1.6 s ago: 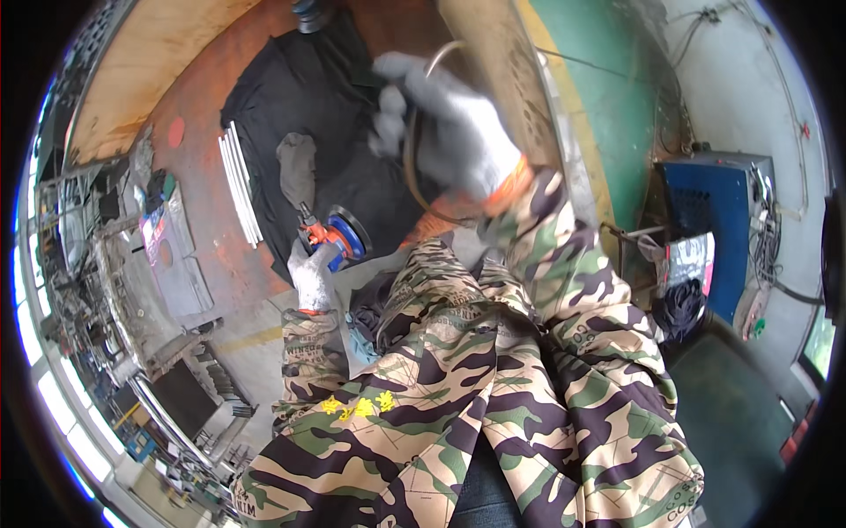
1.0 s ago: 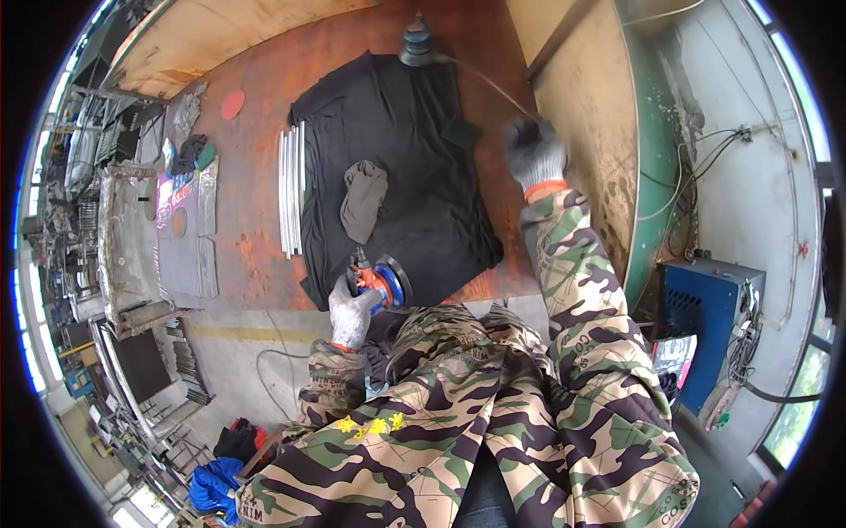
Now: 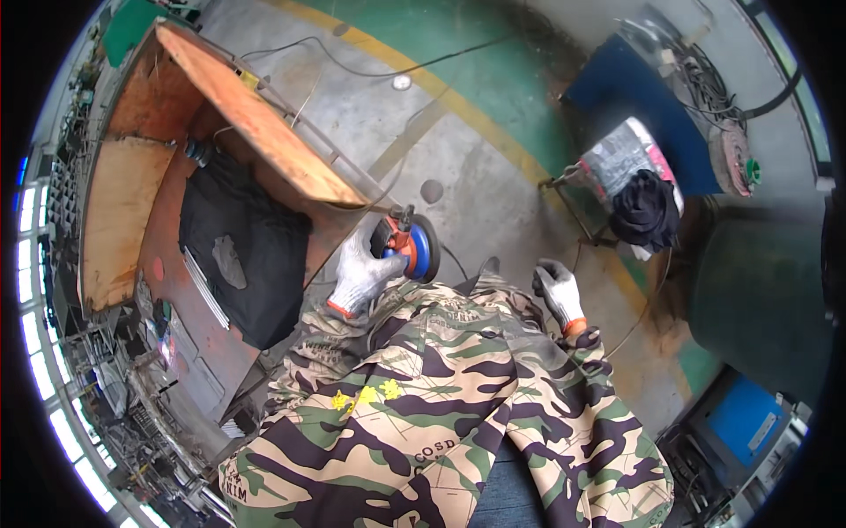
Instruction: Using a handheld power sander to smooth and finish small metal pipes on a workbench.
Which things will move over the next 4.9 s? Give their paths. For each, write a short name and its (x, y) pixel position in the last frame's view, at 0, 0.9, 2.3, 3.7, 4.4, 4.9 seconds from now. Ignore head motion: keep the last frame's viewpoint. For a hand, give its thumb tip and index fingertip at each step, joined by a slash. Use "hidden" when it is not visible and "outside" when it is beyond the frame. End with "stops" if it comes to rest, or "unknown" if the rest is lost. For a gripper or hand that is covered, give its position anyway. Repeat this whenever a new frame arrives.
blue and orange pneumatic sander: (410, 246) (429, 80) (344, 132) (217, 26) outside (155, 18)
left hand: (405, 261)/(388, 229) (423, 77)/(411, 73) (330, 117)/(336, 126) (213, 25)/(211, 37) outside/(173, 2) (156, 10)/(147, 27)
right hand: (535, 269)/(535, 265) (567, 169)/(561, 167) (577, 75)/(574, 76) outside outside (165, 16)/(159, 21)

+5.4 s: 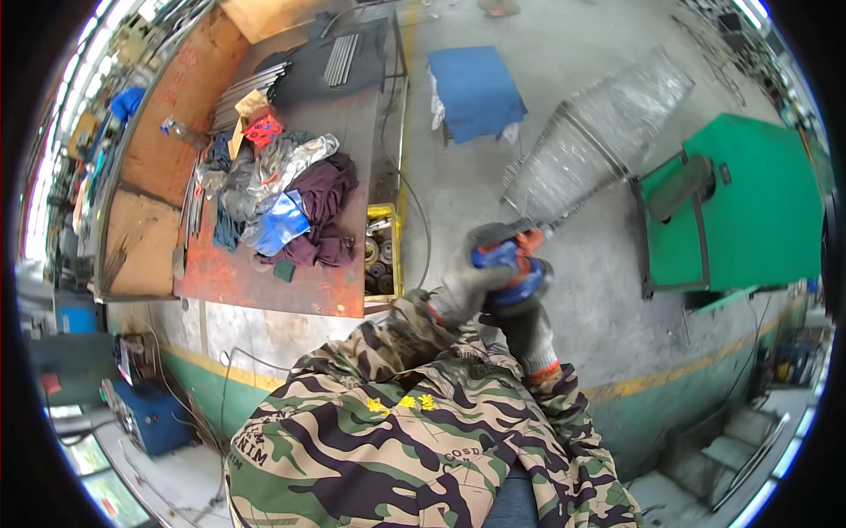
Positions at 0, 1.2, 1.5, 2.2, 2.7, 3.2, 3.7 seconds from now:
blue and orange pneumatic sander: (510, 267) (345, 106) (361, 80) (351, 52) (380, 36) (393, 32) (395, 36)
tan air hose with metal coupler: hidden (345, 9) (358, 12) (349, 0) outside outside outside
left hand: (509, 269)/(507, 232) (341, 100)/(331, 113) (358, 74)/(350, 93) (354, 47)/(337, 60) (384, 32)/(362, 41) (399, 28)/(382, 31) (401, 32)/(382, 37)
right hand: (503, 305)/(500, 282) (354, 32)/(350, 32) (346, 44)/(341, 44) (359, 28)/(342, 30) (381, 22)/(370, 22) (403, 23)/(393, 22) (407, 27)/(399, 26)

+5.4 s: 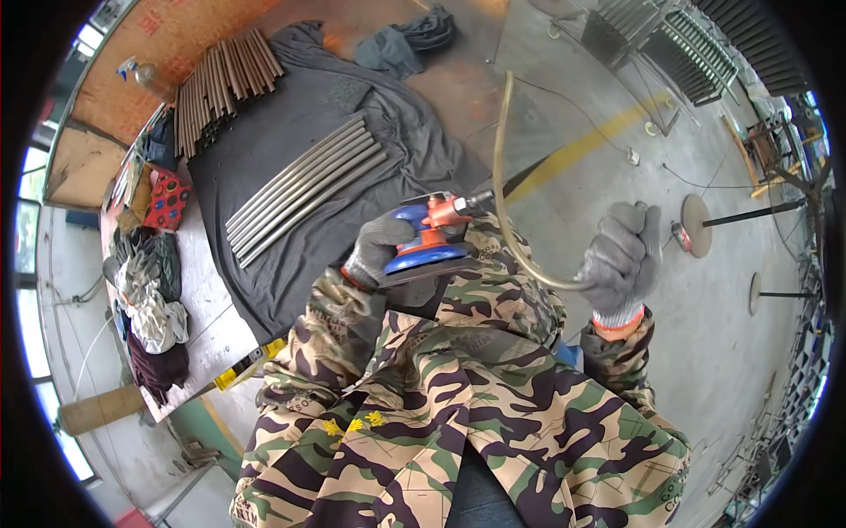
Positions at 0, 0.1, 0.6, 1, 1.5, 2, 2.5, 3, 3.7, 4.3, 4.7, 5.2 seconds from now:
blue and orange pneumatic sander: (426, 235) (469, 217) (456, 213) (439, 280) (403, 229) (420, 301) (429, 280) (373, 251) (386, 270) (372, 236) (389, 259) (367, 208)
tan air hose with metal coupler: (501, 205) (516, 257) (536, 229) (463, 177) (456, 110) (427, 186) (420, 186) (414, 153) (398, 162) (399, 112) (429, 137) (416, 85)
left hand: (398, 233)/(437, 204) (430, 204)/(487, 185) (446, 207)/(486, 191) (437, 278)/(474, 227) (392, 227)/(434, 195) (425, 309)/(442, 267) (418, 298)/(443, 225) (346, 251)/(379, 222) (391, 280)/(402, 235) (372, 230)/(392, 193) (390, 269)/(403, 222) (357, 220)/(368, 174)
right hand: (651, 201)/(647, 237) (643, 227)/(636, 260) (635, 113)/(618, 127) (484, 31)/(461, 52) (558, 57)/(543, 70) (404, 42)/(394, 69) (393, 47)/(383, 65) (450, 30)/(434, 50) (424, 71)/(414, 111) (479, 193)/(467, 208) (483, 110)/(466, 132) (476, 117)/(475, 122)

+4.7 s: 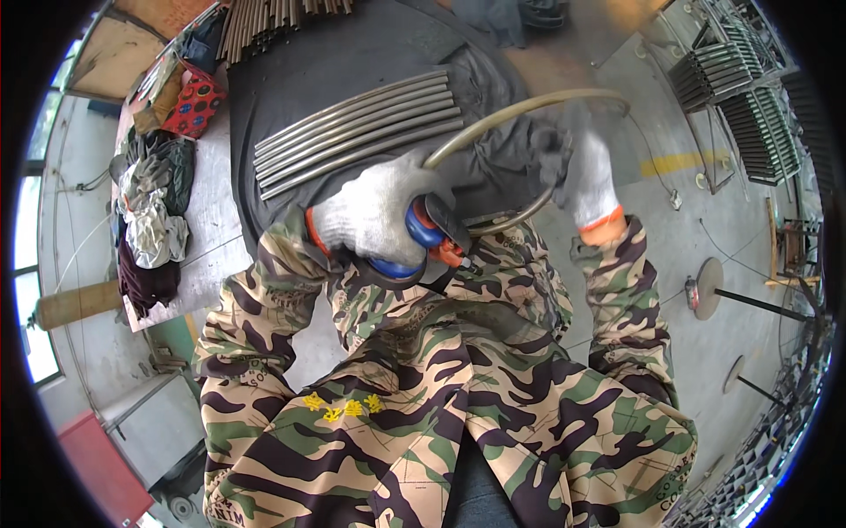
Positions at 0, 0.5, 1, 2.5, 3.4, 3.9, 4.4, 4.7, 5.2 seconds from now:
blue and orange pneumatic sander: (423, 238) (413, 175) (412, 177) (605, 200) (623, 208) (615, 111) (551, 41) (544, 58) (566, 98)
tan air hose with metal coupler: (502, 115) (504, 52) (506, 46) (639, 63) (642, 144) (639, 186) (618, 142) (607, 145) (626, 163)
left hand: (422, 249)/(448, 200) (399, 187)/(423, 136) (410, 196)/(424, 130) (611, 213)/(623, 163) (624, 218)/(638, 163) (611, 97)/(613, 62) (538, 24)/(542, 28) (518, 32)/(523, 35) (562, 78)/(562, 56)
right hand: (567, 105)/(540, 120) (554, 107)/(550, 112) (577, 81)/(616, 59) (633, 45)/(629, 53) (576, 68)/(567, 84) (605, 273)/(632, 244) (619, 268)/(618, 252) (668, 209)/(646, 197) (719, 202)/(707, 174)

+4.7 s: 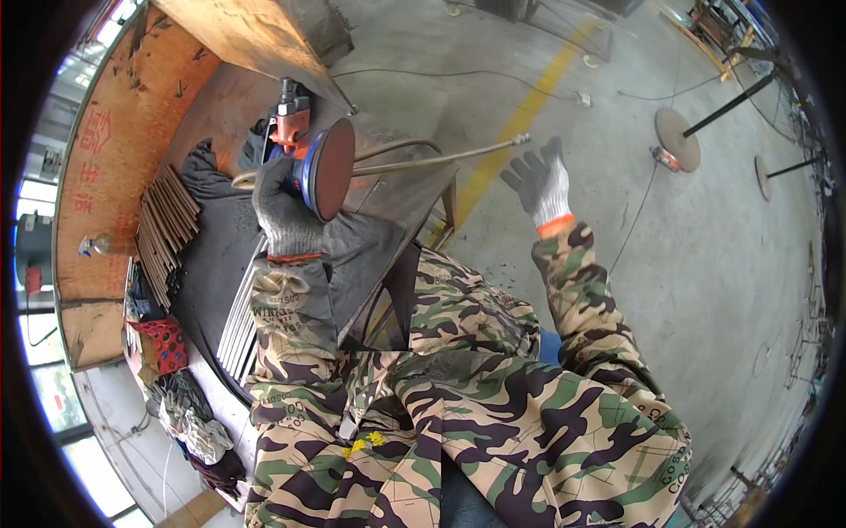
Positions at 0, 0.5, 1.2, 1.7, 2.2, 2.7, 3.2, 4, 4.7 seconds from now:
blue and orange pneumatic sander: (312, 158) (340, 179) (358, 190) (375, 183) (379, 183) (406, 193) (415, 188) (353, 226) (299, 290)
tan air hose with metal coupler: (423, 162) (443, 166) (447, 158) (431, 168) (292, 121) (328, 130) (345, 144) (349, 134) (265, 148)
left hand: (279, 162)/(282, 163) (318, 175)/(317, 147) (346, 192)/(335, 151) (370, 185)/(352, 135) (383, 192)/(370, 137) (411, 199)/(394, 154) (428, 202)/(409, 153) (357, 242)/(330, 194) (315, 307)/(272, 262)
right hand: (552, 140)/(534, 143) (581, 90)/(553, 75) (546, 42)/(515, 14) (466, 141)/(452, 122) (467, 171)/(469, 153) (482, 202)/(488, 183) (498, 213)/(482, 187) (417, 236)/(408, 211) (326, 319)/(271, 248)

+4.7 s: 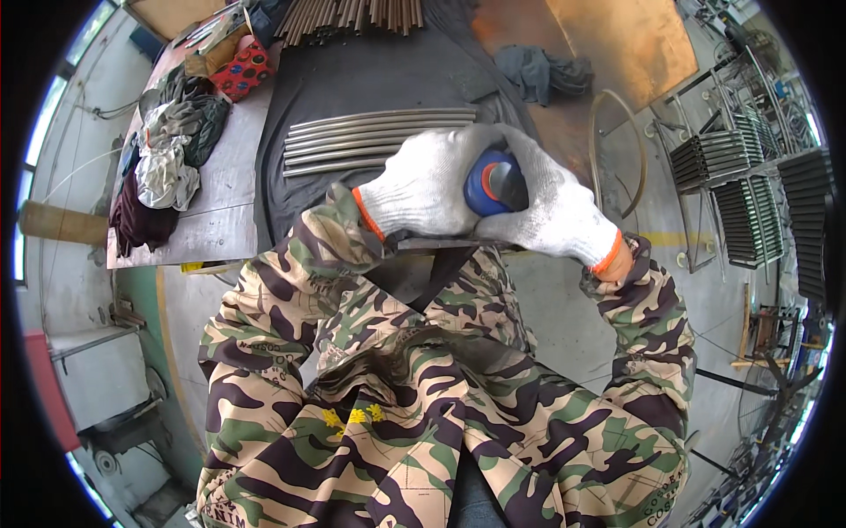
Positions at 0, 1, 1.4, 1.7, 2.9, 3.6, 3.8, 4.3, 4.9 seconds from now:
blue and orange pneumatic sander: (494, 183) (484, 162) (497, 145) (512, 128) (552, 101) (542, 109) (547, 111) (505, 120) (425, 213)
tan air hose with metal coupler: (621, 108) (600, 94) (595, 92) (611, 93) hidden (635, 107) (638, 106) (639, 124) (606, 167)
left hand: (496, 210)/(504, 144) (494, 184)/(486, 119) (488, 189)/(471, 85) (444, 192)/(421, 117) (381, 158)/(354, 112) (383, 156)/(351, 111) (383, 155)/(355, 109) (382, 155)/(355, 107) (435, 207)/(428, 128)
right hand: (488, 226)/(502, 133) (486, 169)/(484, 129) (494, 160)/(500, 124) (516, 135)/(538, 100) (552, 93)/(564, 65) (542, 106)/(550, 77) (547, 107)/(554, 76) (504, 131)/(513, 95) (427, 218)/(424, 178)

